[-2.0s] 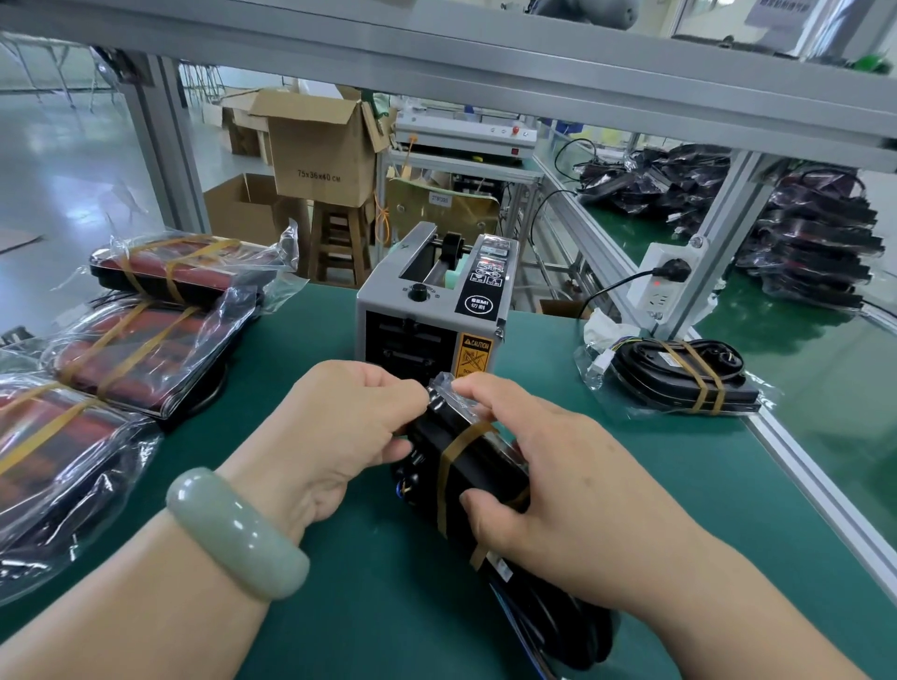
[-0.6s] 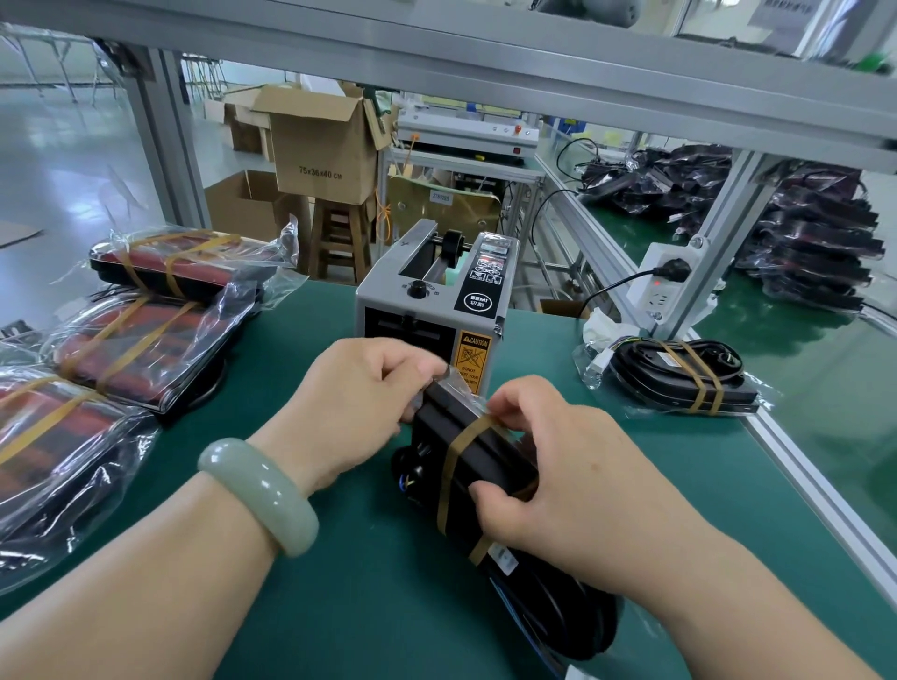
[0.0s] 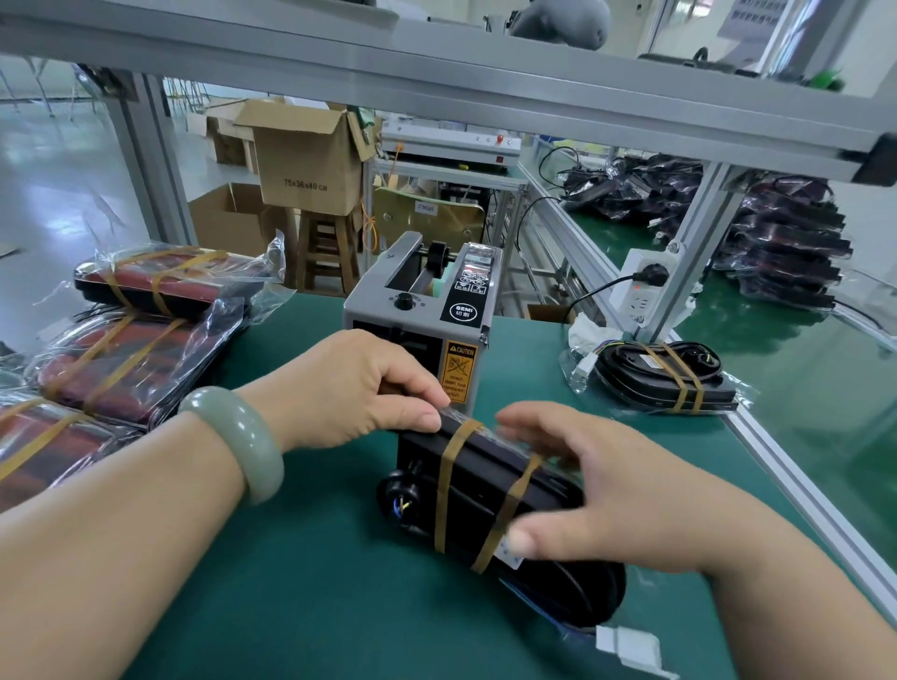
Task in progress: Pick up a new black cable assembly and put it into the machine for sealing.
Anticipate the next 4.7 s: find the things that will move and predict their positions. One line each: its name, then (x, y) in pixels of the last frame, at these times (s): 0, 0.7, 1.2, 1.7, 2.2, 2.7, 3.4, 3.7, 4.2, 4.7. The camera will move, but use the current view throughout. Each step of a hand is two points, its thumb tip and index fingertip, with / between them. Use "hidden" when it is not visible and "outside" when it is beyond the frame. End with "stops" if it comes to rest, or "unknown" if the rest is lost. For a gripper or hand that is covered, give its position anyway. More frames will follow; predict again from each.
black cable assembly with rubber bands and clear plastic: (493, 513) (484, 510) (484, 512) (487, 536) (473, 520) (493, 513) (493, 518) stops
left hand: (446, 425)/(455, 410) (387, 362)/(390, 372) (391, 362)/(391, 365) (466, 416)/(483, 413) (474, 463)/(485, 479) (485, 462)/(465, 485) (487, 465)/(468, 492) (486, 459)/(470, 485) (506, 456)/(477, 441) (534, 472)/(529, 459)
right hand: (509, 546)/(489, 426) (526, 597)/(520, 493) (519, 599)/(520, 483) (527, 481)/(501, 473) (502, 500)/(497, 478) (478, 564)/(496, 467) (472, 569)/(497, 466) (479, 561)/(507, 480) (488, 561)/(506, 494) (484, 581)/(541, 512)

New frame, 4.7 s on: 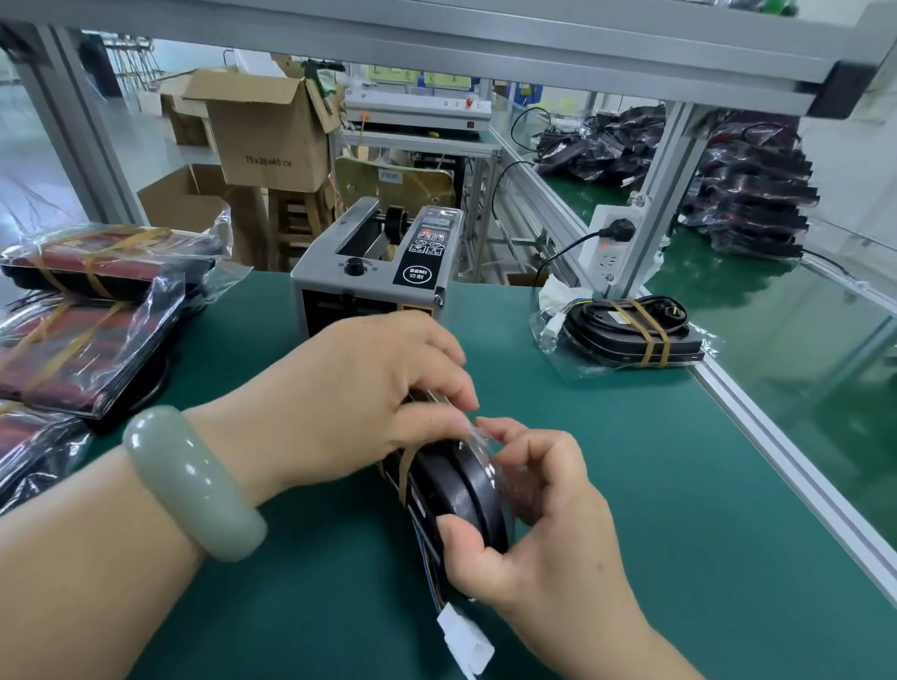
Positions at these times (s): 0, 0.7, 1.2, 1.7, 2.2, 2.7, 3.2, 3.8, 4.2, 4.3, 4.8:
black cable assembly with rubber bands and clear plastic: (448, 477) (457, 475) (433, 439) (401, 424) (386, 428) (390, 429) (390, 430) (387, 428) (380, 434) stops
left hand: (481, 426)/(480, 415) (475, 427)/(486, 409) (369, 404)/(390, 360) (346, 411)/(365, 348) (340, 320)/(341, 334) (348, 324)/(345, 332) (334, 317)/(328, 326) (352, 335)/(352, 370) (352, 344)/(342, 374) (353, 345)/(334, 372) (363, 351)/(324, 379)
right hand: (436, 538)/(491, 465) (465, 657)/(472, 422) (474, 509)/(437, 379) (386, 475)/(380, 386) (370, 460)/(367, 377) (375, 458)/(370, 386) (374, 464)/(372, 389) (379, 419)/(396, 337) (368, 425)/(386, 345) (368, 425)/(386, 349) (374, 419)/(374, 354)

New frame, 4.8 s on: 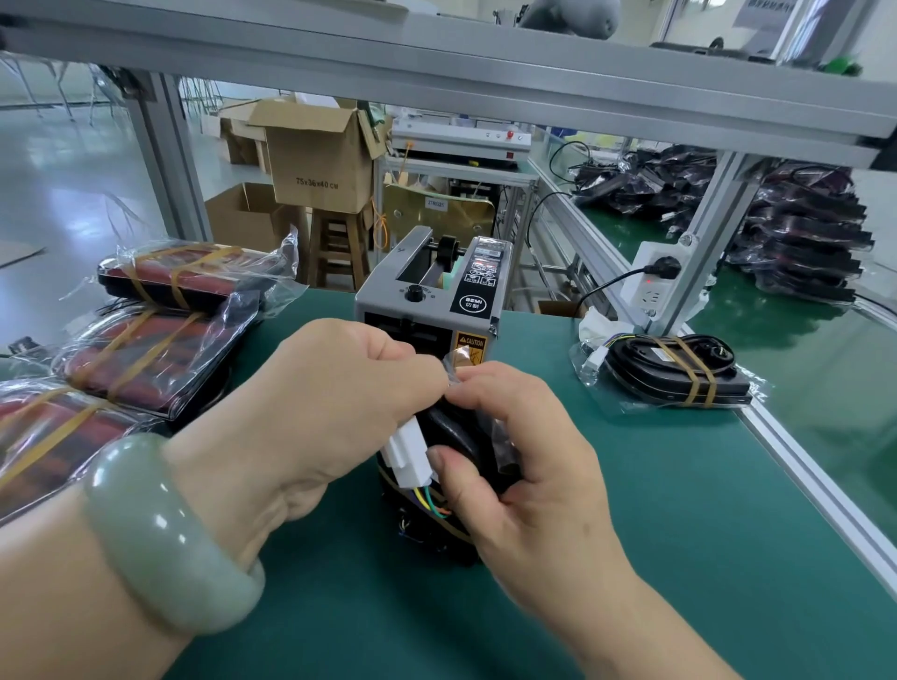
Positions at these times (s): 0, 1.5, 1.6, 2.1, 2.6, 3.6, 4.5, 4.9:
black cable assembly with rubber bands and clear plastic: (446, 463) (494, 473) (490, 496) (486, 507) (480, 505) (482, 504) (481, 498) (478, 497)
left hand: (440, 378)/(395, 401) (437, 415)/(442, 388) (452, 420)/(475, 406) (469, 437)/(459, 435) (390, 358)/(392, 369) (396, 343)/(394, 355) (439, 426)/(430, 454) (437, 436)/(431, 460)
right hand: (443, 443)/(449, 381) (480, 472)/(500, 430) (464, 499)/(475, 426) (437, 532)/(473, 390) (473, 527)/(441, 418) (471, 523)/(450, 409) (456, 507)/(453, 406) (455, 505)/(455, 402)

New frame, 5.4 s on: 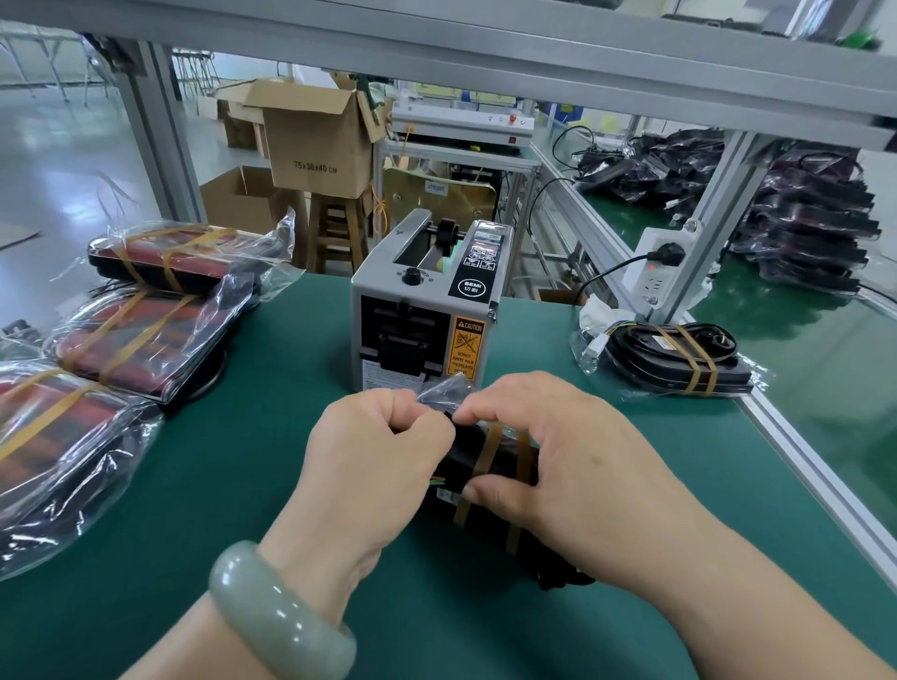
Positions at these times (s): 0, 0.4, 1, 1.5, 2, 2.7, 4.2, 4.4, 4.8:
black cable assembly with rubber bands and clear plastic: (474, 482) (472, 482) (473, 477) (499, 482) (498, 480) (500, 482) (501, 490) (505, 495) (517, 494)
left hand: (434, 416)/(445, 438) (408, 391)/(410, 392) (437, 370)/(453, 393) (453, 386)/(452, 390) (397, 341)/(400, 353) (391, 331)/(395, 340) (491, 445)/(469, 484) (492, 452)/(485, 492) (527, 430)/(486, 403)
right hand: (458, 494)/(444, 424) (456, 486)/(442, 420) (457, 493)/(485, 414) (560, 576)/(567, 415) (533, 573)/(556, 460) (529, 571)/(553, 457) (469, 517)/(516, 428) (470, 518)/(511, 442) (464, 535)/(563, 422)

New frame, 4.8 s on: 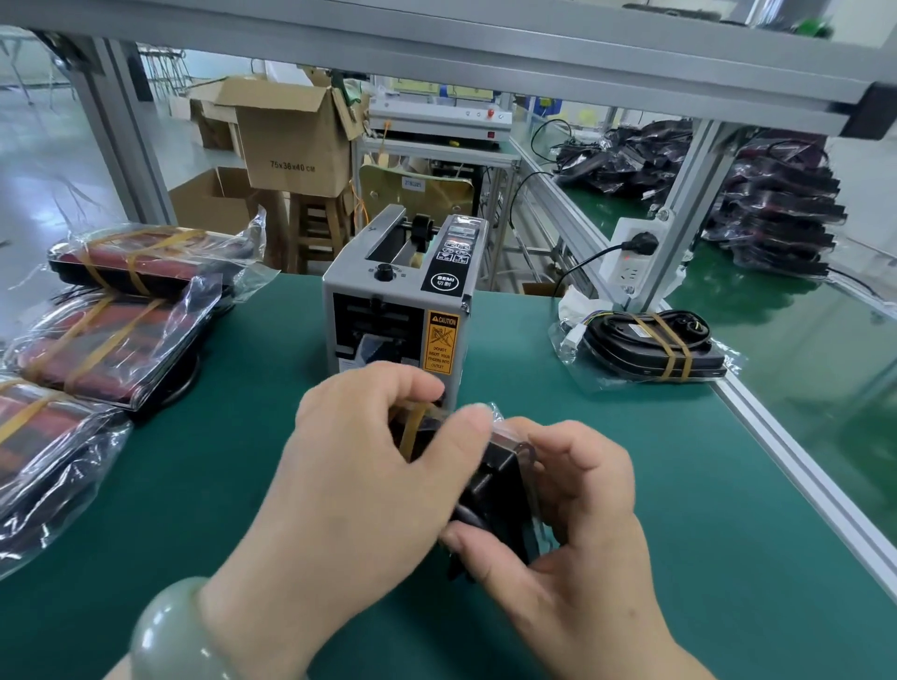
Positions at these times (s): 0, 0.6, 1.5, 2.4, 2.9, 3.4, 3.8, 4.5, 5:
black cable assembly with rubber bands and clear plastic: (474, 482) (459, 469) (506, 424) (201, 343) (108, 319) (144, 292) stops
black cable assembly with rubber bands and clear plastic: (652, 345) (652, 345) (652, 345) (652, 345) (652, 345) (652, 345) (652, 345) (642, 334) (593, 447)
left hand: (491, 419)/(455, 395) (533, 462)/(547, 400) (464, 480)/(475, 332) unknown
right hand: (433, 527)/(526, 410) (453, 515)/(521, 413) (529, 517)/(533, 374) (538, 470)/(543, 424) unknown

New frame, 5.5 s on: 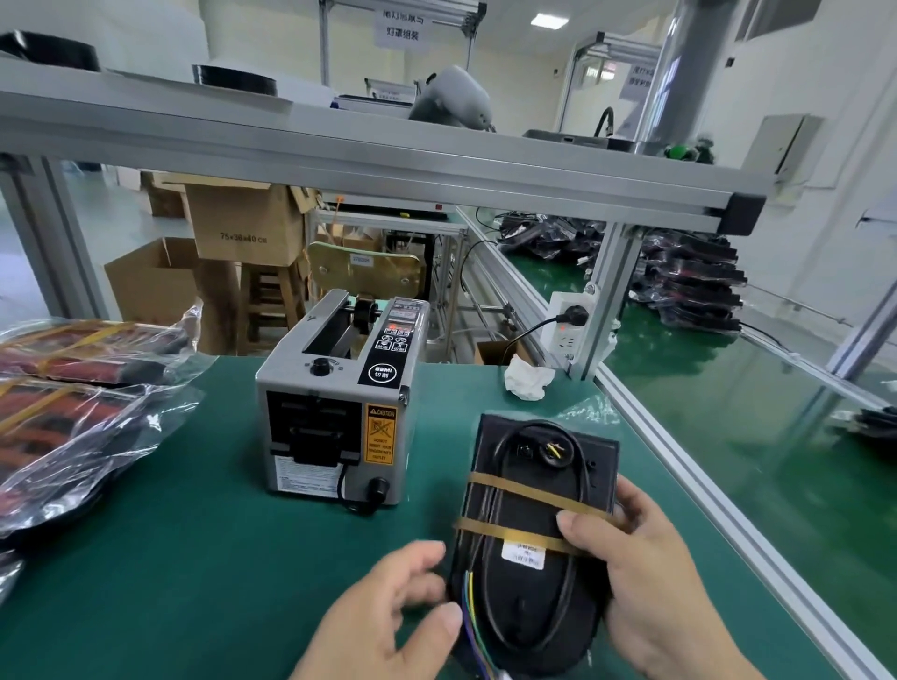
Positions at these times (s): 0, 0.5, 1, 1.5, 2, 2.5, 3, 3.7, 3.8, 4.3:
black cable assembly with rubber bands and clear plastic: (533, 540) (435, 577) (431, 613) (438, 618) (423, 586) (409, 568) (415, 561) (426, 563) stops
left hand: (462, 595)/(441, 525) (382, 618)/(354, 425) (398, 472)/(401, 460) (413, 463)/(421, 460) (406, 620)/(423, 451) (308, 476)/(334, 423) (265, 474)/(287, 460) (287, 441)/(297, 444) (294, 439)/(300, 446) (309, 434)/(316, 436)
right hand: (546, 527)/(577, 470) (507, 546)/(512, 427) (513, 455)/(507, 499) (509, 439)/(514, 481) (482, 602)/(462, 475) (412, 595)/(455, 464) (421, 589)/(473, 460) (490, 550)/(503, 479) (493, 552)/(505, 478) (495, 562)/(505, 482)

